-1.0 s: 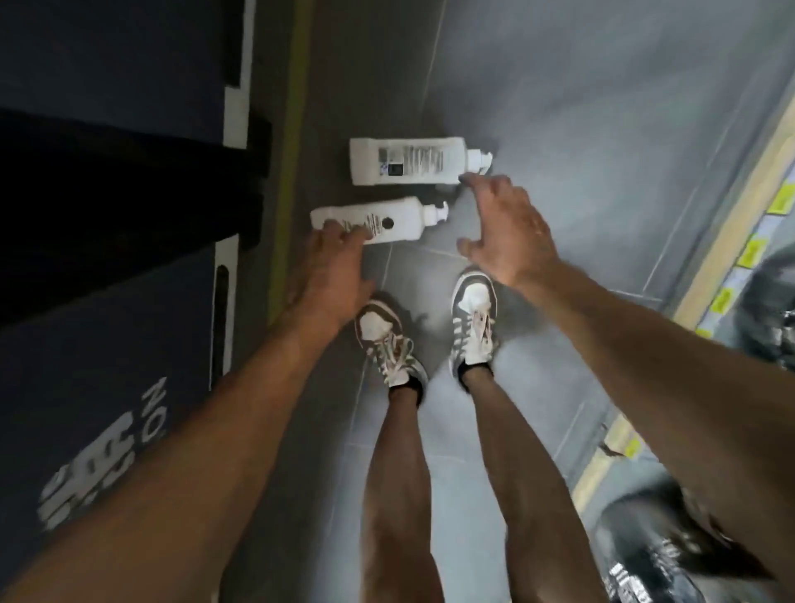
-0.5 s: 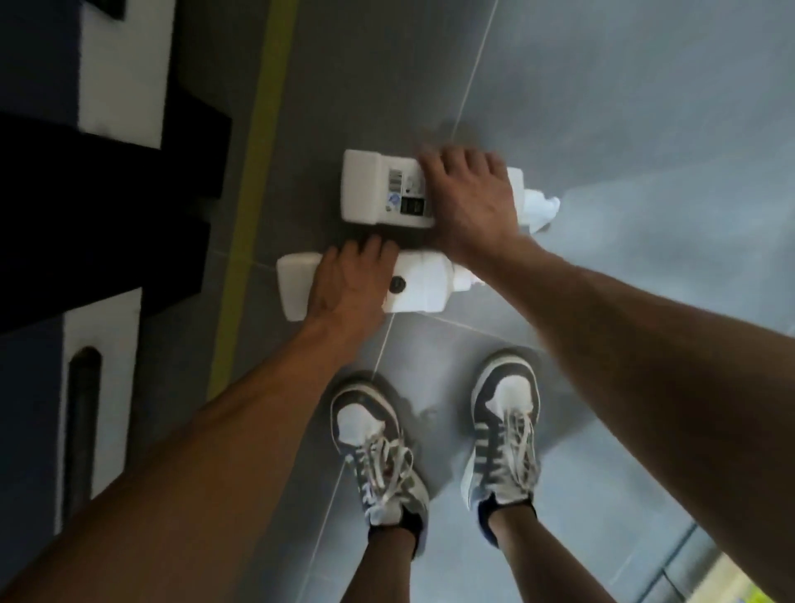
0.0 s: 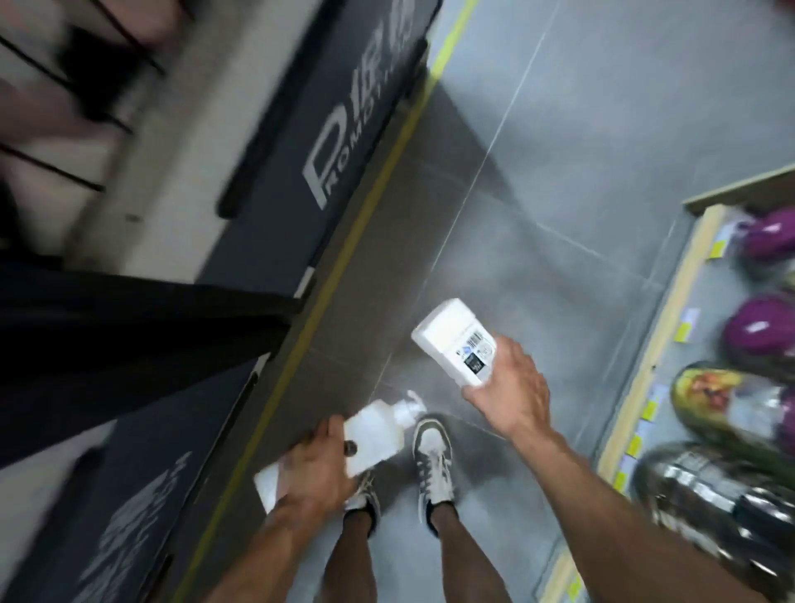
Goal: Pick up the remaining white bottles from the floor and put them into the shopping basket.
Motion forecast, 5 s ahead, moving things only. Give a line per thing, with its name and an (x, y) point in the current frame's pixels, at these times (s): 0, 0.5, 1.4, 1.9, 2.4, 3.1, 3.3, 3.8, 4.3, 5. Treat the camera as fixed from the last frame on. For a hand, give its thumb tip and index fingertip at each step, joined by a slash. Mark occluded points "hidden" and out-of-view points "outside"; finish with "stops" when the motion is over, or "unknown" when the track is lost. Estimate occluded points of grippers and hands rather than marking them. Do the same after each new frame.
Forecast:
white pump bottle with barcode label: (472, 361) outside hidden hidden hidden hidden hidden hidden hidden hidden
right hand: (464, 390)/(484, 350) outside unknown

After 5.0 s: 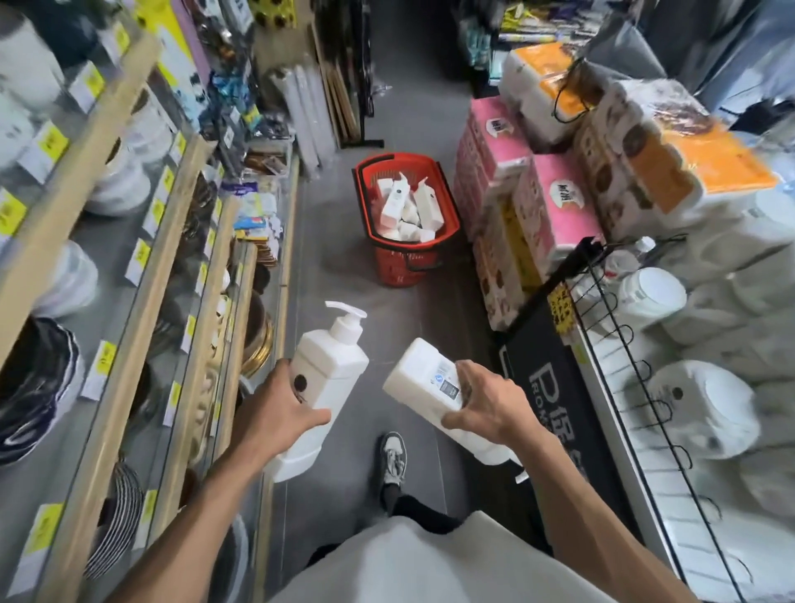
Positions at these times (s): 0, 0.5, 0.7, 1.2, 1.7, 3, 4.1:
white pump bottle with round black logo: (317, 397) (326, 294) (327, 274) (320, 211) (319, 144) (371, 91) (391, 166)
white pump bottle with barcode label: (452, 404) (448, 294) (442, 267) (427, 217) (410, 166) (410, 133) (408, 196)
left hand: (332, 415)/(301, 378) (341, 307)/(315, 279) (340, 286)/(315, 261) (330, 218)/(311, 202) (327, 150)/(311, 139) (368, 97)/(372, 87) (380, 168)/(399, 166)
right hand: (444, 421)/(463, 390) (441, 303)/(450, 279) (436, 276)/(444, 253) (417, 221)/(429, 206) (402, 171)/(415, 158) (400, 126)/(421, 134) (401, 190)/(421, 198)

